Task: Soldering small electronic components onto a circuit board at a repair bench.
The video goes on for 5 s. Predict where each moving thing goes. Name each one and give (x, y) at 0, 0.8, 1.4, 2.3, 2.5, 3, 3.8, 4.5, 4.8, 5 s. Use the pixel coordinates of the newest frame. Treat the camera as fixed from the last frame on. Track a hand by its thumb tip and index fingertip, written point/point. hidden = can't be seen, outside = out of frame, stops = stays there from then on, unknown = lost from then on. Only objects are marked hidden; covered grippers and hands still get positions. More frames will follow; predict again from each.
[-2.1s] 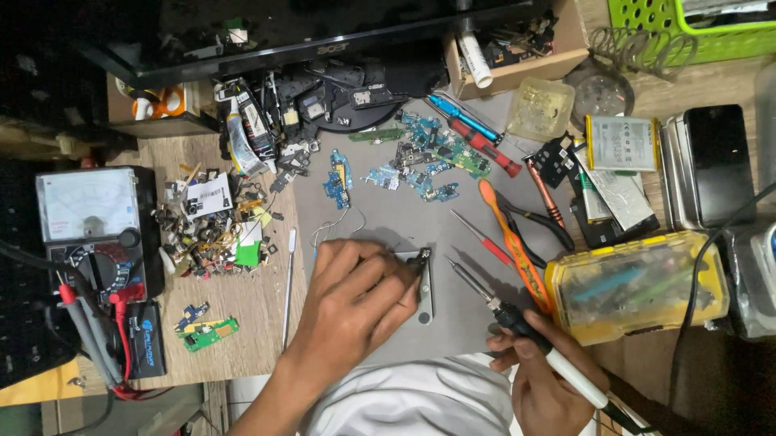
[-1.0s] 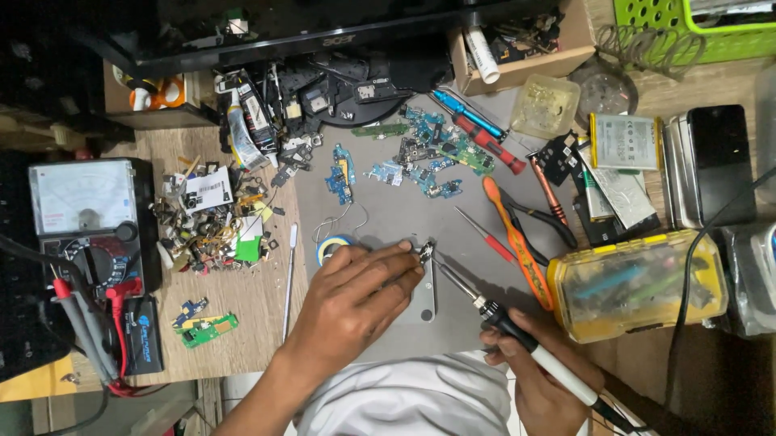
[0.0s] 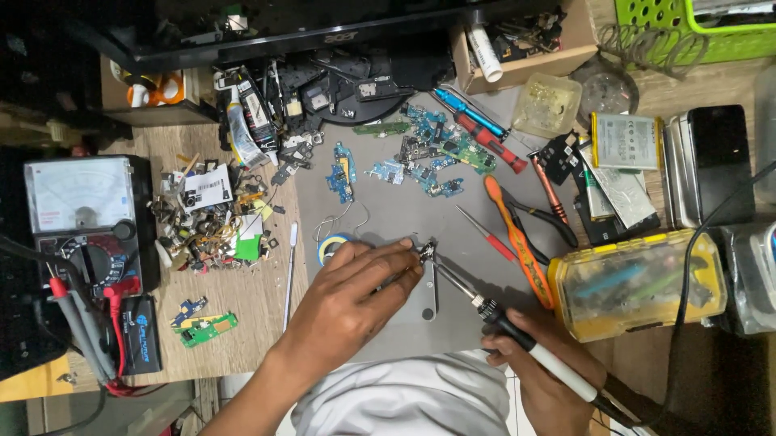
soldering iron with black and white handle: (527, 343) (548, 339) outside (772, 96) stops
small clear plastic bag with white label: hidden (364, 279) (377, 294) (379, 299) (379, 301) (420, 356) (394, 345) (356, 316) (332, 324) (307, 325)
left hand: (407, 280)/(420, 275) (374, 298)/(349, 248) (387, 312)/(385, 273) (365, 307)/(382, 310) (362, 321)/(373, 328) (384, 387)/(393, 405) (396, 350)/(377, 335) (342, 325)/(328, 331) (316, 333)/(307, 341) (299, 330)/(286, 345)
right hand: (500, 340)/(496, 336) (539, 339)/(539, 322) outside (712, 95)/(703, 109) (548, 286)/(566, 271) (461, 339)/(465, 310) (434, 362)/(429, 344) (414, 310)/(396, 296) (389, 304)/(373, 290) (337, 333)/(340, 292)

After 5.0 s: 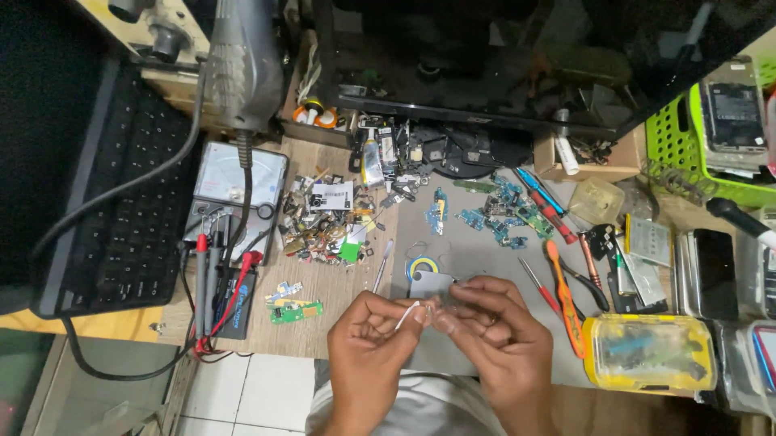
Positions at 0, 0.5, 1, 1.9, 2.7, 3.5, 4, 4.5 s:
small dark circuit board: (488, 290) (488, 290) hidden hidden (489, 292) (484, 300) (477, 305) (477, 305)
small clear plastic bag with white label: (424, 311) (414, 307) (411, 314) (394, 272) (406, 250) stops
left hand: (424, 312)/(411, 322) (410, 307)/(400, 318) (421, 322)/(410, 315) (405, 267)/(410, 250) (502, 303)/(495, 271) (492, 309)/(485, 300) (484, 314)/(476, 302) (486, 311)/(485, 299)
right hand: (446, 323)/(453, 292) (440, 312)/(433, 298) (431, 318)/(437, 291) (462, 299)/(469, 280) (529, 328)/(535, 311) (513, 324)/(518, 308) stops

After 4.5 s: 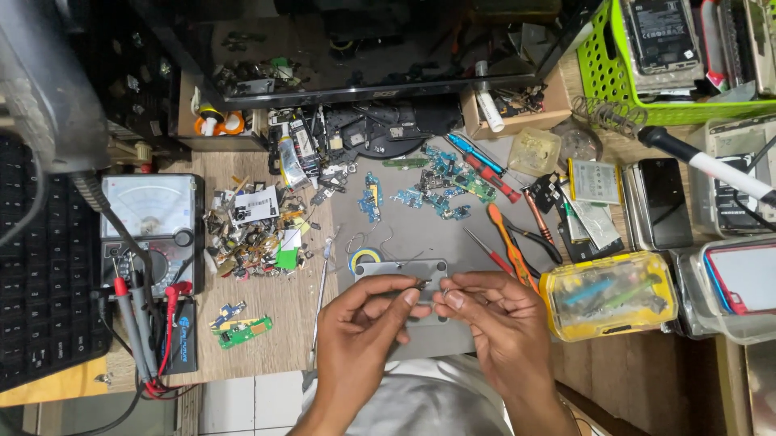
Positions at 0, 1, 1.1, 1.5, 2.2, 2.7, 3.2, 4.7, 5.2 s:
small dark circuit board: (420, 287) (430, 323) (430, 323) (423, 308) (426, 307) (424, 305) (425, 306) (421, 294) (415, 290)
tiny silver connector: (439, 294) (441, 320) (441, 320) (442, 314) (437, 303) (435, 301) (436, 301) (460, 283) (457, 278)
left hand: (415, 297)/(416, 283) (418, 325)/(422, 317) (418, 323)/(422, 315) (422, 321)/(418, 302) (414, 313)/(407, 299) (414, 316)/(405, 299) (414, 319)/(405, 304) (409, 300)/(405, 290) (407, 300)/(402, 287)
right hand: (451, 298)/(456, 281) (451, 322)/(450, 302) (452, 322)/(450, 302) (455, 318)/(456, 298) (450, 310)/(453, 292) (447, 308)/(448, 291) (446, 307)/(448, 291) (465, 287)/(459, 277) (465, 280)/(464, 266)

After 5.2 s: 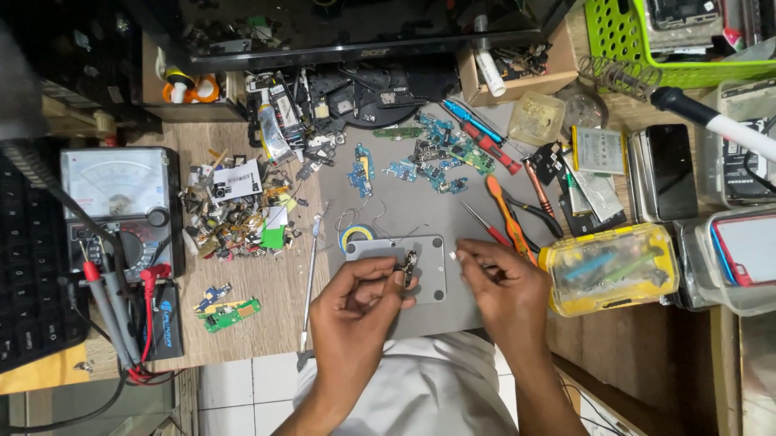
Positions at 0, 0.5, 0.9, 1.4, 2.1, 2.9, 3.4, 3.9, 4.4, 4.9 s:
soldering iron with black and white handle: (700, 115) (700, 115) (700, 115) (730, 122) (550, 299) (538, 295) (527, 301) stops
small dark circuit board: (410, 268) (416, 266) (425, 263) (426, 263) (418, 256) (435, 243) stops
left hand: (401, 278)/(396, 265) (409, 274)/(404, 267) (418, 272)/(416, 264) (418, 270)/(416, 263) (407, 263)/(409, 257) (425, 251)/(427, 246) (418, 257)/(431, 243) (420, 257)/(430, 245) stops
right hand: (463, 256)/(461, 242) (607, 208)/(614, 187) (720, 130)/(723, 122) (723, 104)/(707, 99) (554, 300)/(542, 281) (521, 297)/(520, 288) (506, 308)/(510, 292) (503, 304)/(506, 293) stops

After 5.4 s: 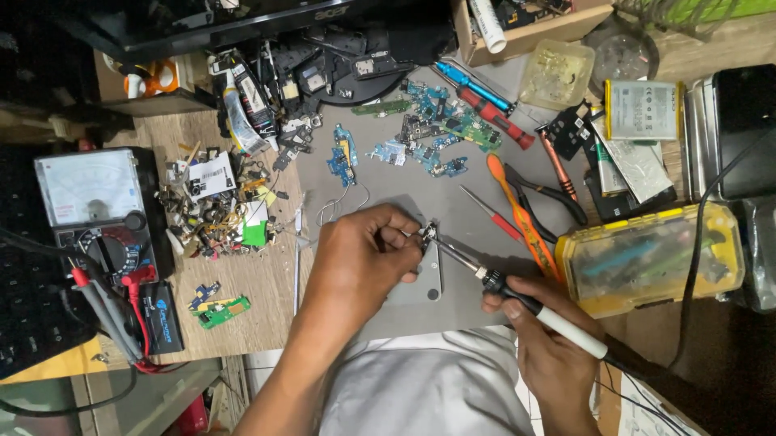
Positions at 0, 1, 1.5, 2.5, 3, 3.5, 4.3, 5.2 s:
soldering iron with black and white handle: (531, 306) (532, 300) (533, 299) (559, 307) (613, 298) outside outside outside
small dark circuit board: (428, 235) (430, 234) (430, 233) (425, 233) (384, 238) (397, 261) (403, 258) (404, 271)
left hand: (413, 253)/(422, 238) (415, 253)/(424, 243) (416, 251)/(423, 236) (418, 243)/(421, 216) (375, 253)/(370, 236) (388, 273)/(386, 259) (393, 271)/(391, 256) (391, 288)/(394, 271)
right hand: (510, 301)/(511, 284) (512, 303)/(514, 277) (512, 302)/(513, 276) (543, 314)/(541, 284) (611, 296)/(605, 271) outside outside (771, 24)/outside

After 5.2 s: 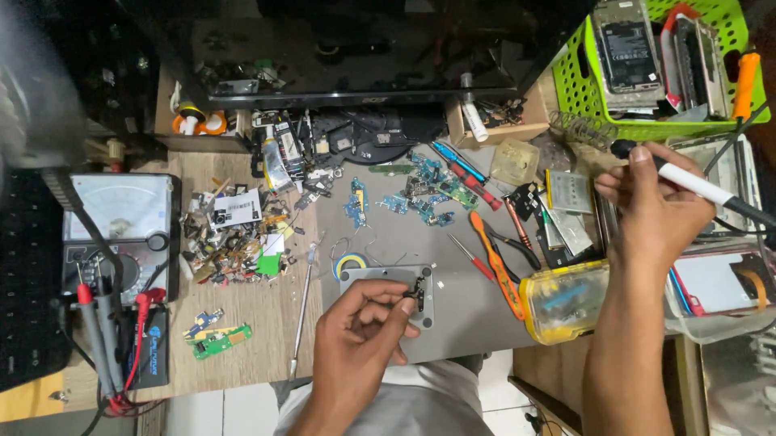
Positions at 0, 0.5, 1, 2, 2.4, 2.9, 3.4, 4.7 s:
soldering iron with black and white handle: (655, 163) (654, 163) (653, 164) (591, 348) (556, 340) (554, 342) (551, 339) hidden
small dark circuit board: (417, 292) (418, 294) (394, 292) (411, 286) (412, 290) (412, 290) (413, 293) hidden
left hand: (408, 305)/(407, 293) (412, 307)/(407, 294) (383, 301)/(379, 288) (393, 306)/(396, 287) (401, 299)/(398, 291) (399, 301)/(397, 289) (402, 302)/(400, 290) (421, 349)/(421, 335)
right hand: (636, 148)/(648, 144) (638, 150)/(653, 142) (524, 268)/(527, 253) (575, 352)/(567, 319) (533, 331)/(528, 310) (531, 333)/(525, 315) (528, 329)/(525, 307) (740, 108)/(681, 137)

